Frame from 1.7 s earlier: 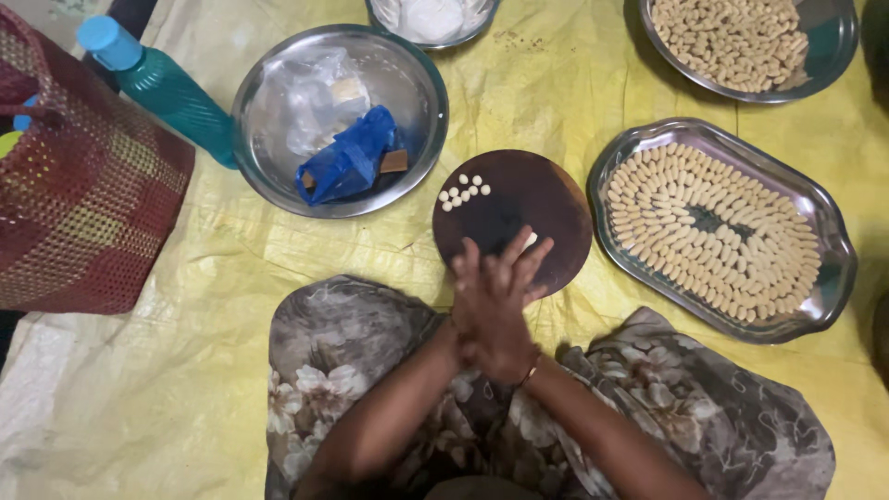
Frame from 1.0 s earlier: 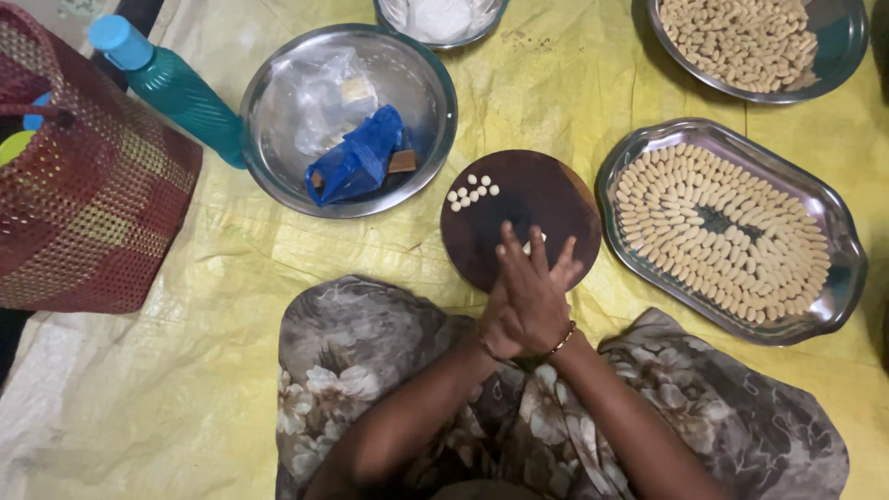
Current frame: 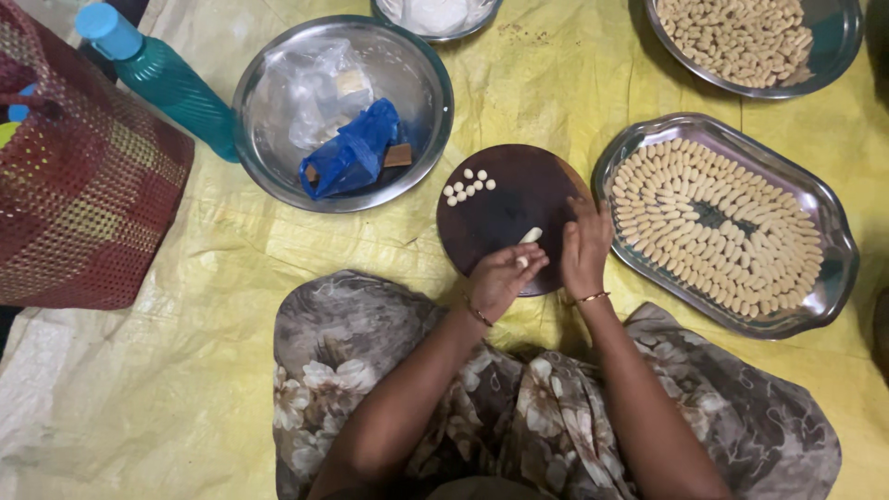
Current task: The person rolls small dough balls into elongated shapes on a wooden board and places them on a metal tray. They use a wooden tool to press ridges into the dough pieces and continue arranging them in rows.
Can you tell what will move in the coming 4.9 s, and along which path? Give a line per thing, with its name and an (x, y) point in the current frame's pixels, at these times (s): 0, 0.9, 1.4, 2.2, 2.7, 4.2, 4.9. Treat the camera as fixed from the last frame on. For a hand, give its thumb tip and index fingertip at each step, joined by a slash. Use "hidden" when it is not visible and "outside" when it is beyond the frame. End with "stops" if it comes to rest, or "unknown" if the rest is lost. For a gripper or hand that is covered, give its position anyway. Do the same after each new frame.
small dough roll: (531, 236) (531, 236) (525, 241) (531, 253) (528, 258) (530, 252) (498, 227)
small dough ball: (522, 261) (468, 180) hidden hidden hidden hidden hidden
left hand: (520, 259)/(533, 248) (469, 187)/(470, 170) (479, 199)/(487, 188) (522, 254)/(523, 260) (512, 259)/(513, 261) (514, 252)/(518, 251) (488, 224)/(498, 224)
right hand: (566, 225)/(570, 202) (535, 239)/(545, 223) (540, 243)/(530, 223) (529, 262)/(526, 245) (525, 267)/(524, 256) (526, 260)/(527, 249) (574, 227)/(579, 219)

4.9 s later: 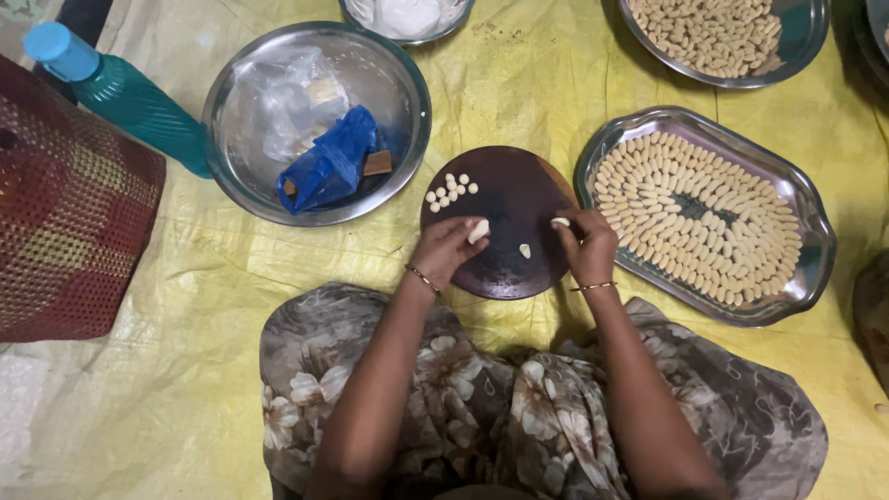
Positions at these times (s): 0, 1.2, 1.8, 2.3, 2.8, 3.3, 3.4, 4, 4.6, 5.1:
small dough roll: (478, 231) (500, 248) (508, 254) (468, 221) (472, 234) hidden hidden hidden hidden (509, 266)
small dough piece: (560, 222) (524, 222) stops
left hand: (469, 226)/(479, 226) (490, 243)/(498, 239) (493, 254)/(495, 254) (462, 217)/(465, 216) (467, 221)/(478, 239) (463, 235)/(504, 219) (465, 243)/(510, 222) (501, 270)/(532, 247) (485, 250)/(519, 232) (511, 262)/(523, 251)
right hand: (555, 224)/(559, 216) (500, 255)/(499, 237) (507, 259)/(505, 249) (517, 233)/(524, 225) (514, 231)/(518, 212) (470, 284)/(463, 245) (486, 270)/(482, 229) (486, 285)/(483, 237) (462, 317)/(455, 263) (544, 231)/(542, 215)

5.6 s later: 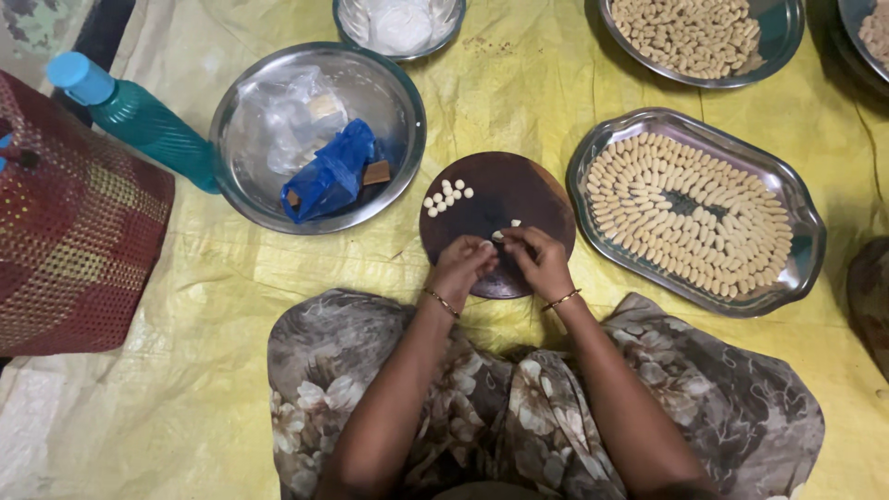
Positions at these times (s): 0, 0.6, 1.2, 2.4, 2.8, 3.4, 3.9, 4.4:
small dough roll: (485, 244) hidden hidden (465, 243) hidden hidden hidden hidden
small dough piece: (497, 235) (497, 235) (497, 235) (492, 238) hidden hidden hidden (463, 236)
left hand: (484, 244)/(486, 246) (492, 259)/(494, 256) (482, 254)/(484, 254) (473, 242)/(466, 237) (463, 229)/(479, 224) (443, 236)/(493, 216) (448, 243)/(498, 225) (472, 252)/(504, 246)
right hand: (509, 247)/(504, 232) (498, 265)/(495, 249) (504, 258)/(505, 247) (497, 241)/(496, 226) (489, 246)/(490, 237) (455, 275)/(463, 227) (454, 288)/(459, 240) (488, 261)/(489, 224)

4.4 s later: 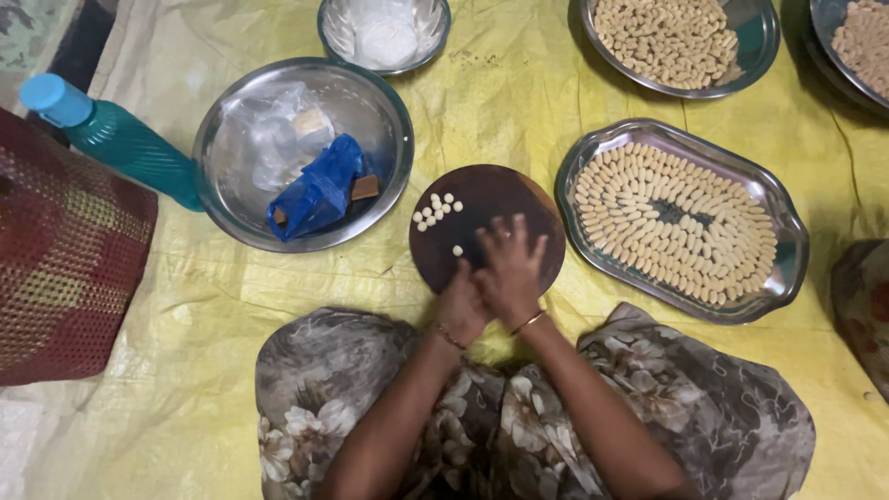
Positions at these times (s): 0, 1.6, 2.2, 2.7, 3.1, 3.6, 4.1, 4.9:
small dough piece: (457, 250) (467, 223) stops
small dough piece: (516, 264) (516, 264) (512, 291) (510, 307) (445, 247) (444, 233) stops
small dough ball: hidden hidden hidden hidden (515, 263) (470, 274) (483, 280) (501, 289)
left hand: (467, 266)/(498, 260) (514, 292)/(529, 259) (483, 270)/(523, 251) (468, 266)/(519, 274) (424, 238)/(444, 237) (437, 240)/(472, 231) (459, 273)/(482, 235) (504, 290)/(511, 281)
right hand: (482, 275)/(483, 238) (438, 318)/(442, 258) (436, 343)/(421, 287) (521, 253)/(513, 235) (517, 267)/(517, 255) (487, 274)/(477, 260) (463, 283)/(462, 243) (531, 257)/(530, 239)

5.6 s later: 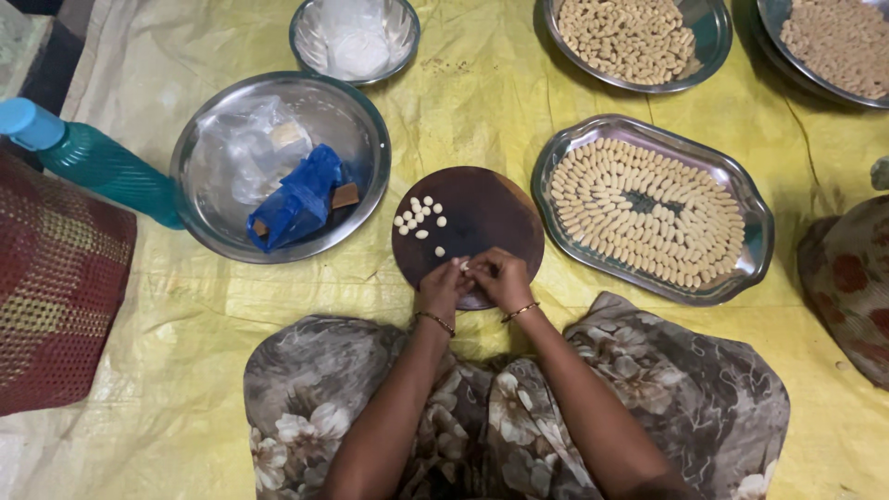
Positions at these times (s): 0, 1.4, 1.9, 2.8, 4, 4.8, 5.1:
small dough ball: (464, 265) hidden hidden (426, 265) hidden (424, 238) (425, 239)
left hand: (459, 264)/(467, 261) (423, 264)/(468, 239) (434, 264)/(465, 238) (370, 234)/(440, 204) (384, 231)/(389, 224) (427, 241)/(420, 231) (417, 230)/(416, 229)
right hand: (471, 271)/(474, 263) (427, 315)/(418, 262) (432, 317)/(425, 266) (448, 260)/(442, 232) (421, 238)/(418, 227) (451, 243)/(448, 237) (461, 255)/(459, 248)

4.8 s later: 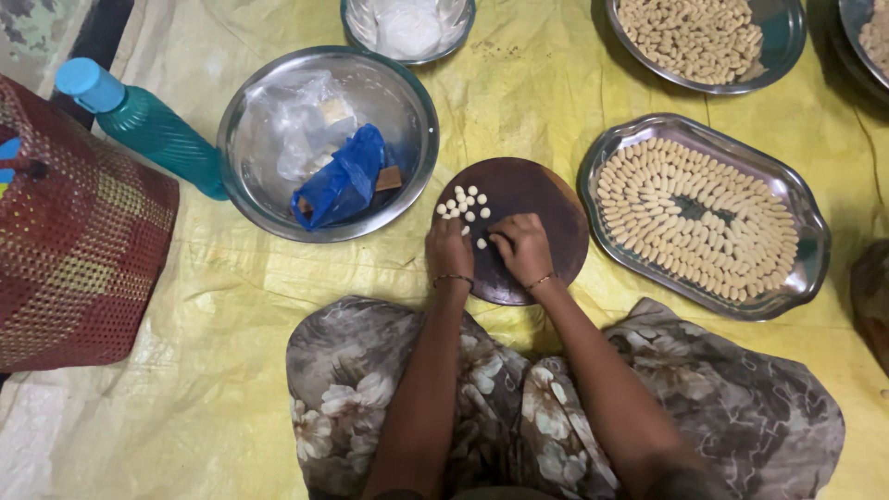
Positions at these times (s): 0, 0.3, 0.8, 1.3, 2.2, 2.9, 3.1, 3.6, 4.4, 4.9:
flat wooden ridging tool: (388, 178) (388, 178) (388, 178) (388, 178) hidden (568, 259) (553, 265) (531, 259) (535, 291) (540, 254)
blue plastic bag: (342, 176) (342, 176) (342, 176) (342, 176) (297, 175) (329, 177) stops
left hand: (468, 233)/(461, 221) (458, 220)/(456, 219) (476, 231)/(465, 225) (414, 189)/(418, 188) (373, 160)/(372, 141) (510, 273)/(525, 251) (520, 309)/(511, 256) (501, 292)/(492, 268) (513, 303)/(513, 287) (509, 286)/(500, 269)
right hand: (495, 237)/(492, 231) (504, 250)/(502, 243) (502, 258)/(502, 253) (510, 246)/(509, 242) (511, 247)/(510, 242) (621, 218)/(593, 218) (596, 233)/(597, 211) (560, 242)/(574, 215) (505, 239)/(505, 227) (490, 228)/(493, 215)

